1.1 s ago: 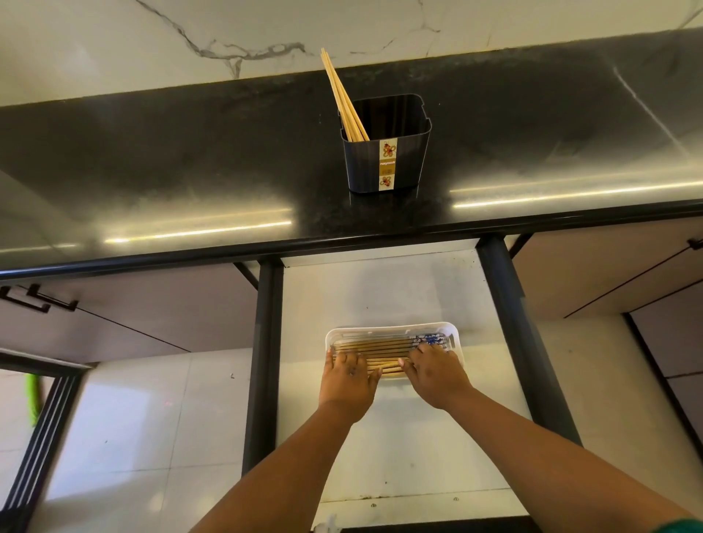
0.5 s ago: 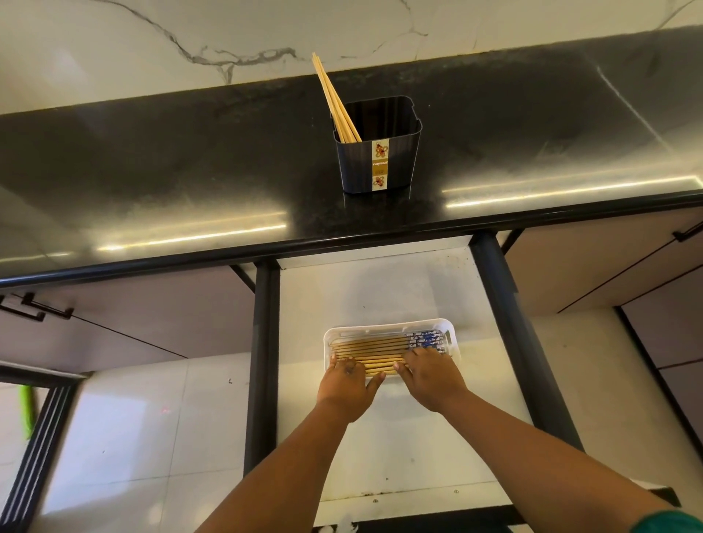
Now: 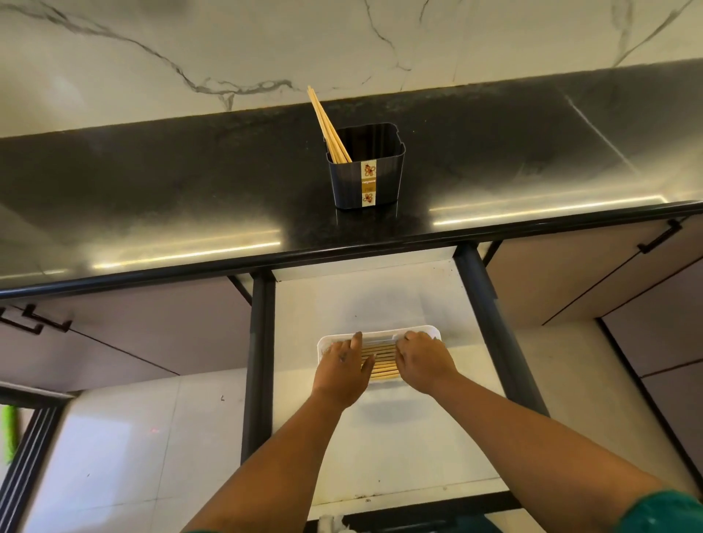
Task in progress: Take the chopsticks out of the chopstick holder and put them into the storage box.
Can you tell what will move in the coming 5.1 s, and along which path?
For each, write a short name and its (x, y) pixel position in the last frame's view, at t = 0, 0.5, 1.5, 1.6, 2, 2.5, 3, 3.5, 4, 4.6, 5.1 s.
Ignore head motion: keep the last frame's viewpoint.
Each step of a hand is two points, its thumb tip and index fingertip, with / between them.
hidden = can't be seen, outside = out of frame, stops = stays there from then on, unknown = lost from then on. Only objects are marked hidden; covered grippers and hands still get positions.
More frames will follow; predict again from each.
bunch of wooden chopsticks with blue-patterned ends: (333, 138) (333, 138) (329, 138) (327, 138) (342, 71) (378, 271) (352, 356) (368, 353) (381, 347) (376, 354) (381, 359)
left hand: (372, 352)/(357, 328) (379, 214)/(364, 195) (331, 150)/(333, 154) (332, 151)/(331, 159) (335, 151)/(323, 152) (358, 252)/(368, 261) (347, 347)/(352, 346) (372, 341)/(376, 338) (350, 338)/(353, 335) (326, 357)/(327, 357) (320, 358)/(321, 362)
right hand: (396, 344)/(398, 342) (386, 202)/(389, 207) (335, 160)/(336, 159) (336, 159)/(334, 156) (340, 85)/(339, 81) (372, 279)/(376, 268) (396, 348)/(402, 330) (430, 330)/(421, 335) (414, 351)/(406, 339) (407, 353)/(395, 337) (434, 336)/(435, 325)

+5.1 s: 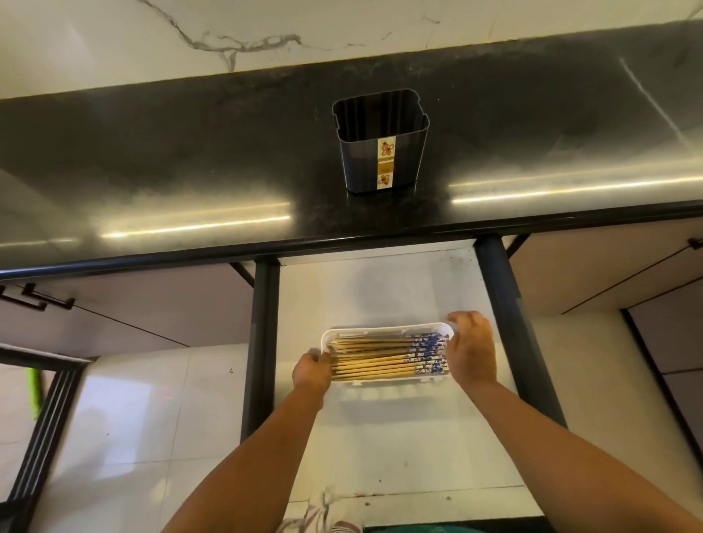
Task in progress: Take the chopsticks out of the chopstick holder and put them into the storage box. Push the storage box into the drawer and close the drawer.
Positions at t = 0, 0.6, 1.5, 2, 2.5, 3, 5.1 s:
white plastic storage box: (388, 353) (390, 353) (389, 354) (388, 353) (386, 356) (392, 421) hidden
white-lined kitchen drawer with black handle: (391, 387) (391, 387) (391, 387) (391, 387) (391, 387) (391, 387) (378, 269)
left hand: (324, 352)/(325, 356) (330, 336)/(332, 342) (323, 345)/(320, 353) (329, 365)/(330, 363) (335, 368)/(308, 352) (369, 459)/(369, 456) (342, 263)/(339, 256)
right hand: (447, 338)/(449, 325) (464, 323)/(439, 340) (473, 333)/(456, 349) (452, 355)/(451, 355) (434, 365)/(452, 334) (442, 448)/(444, 426) (414, 288)/(416, 286)

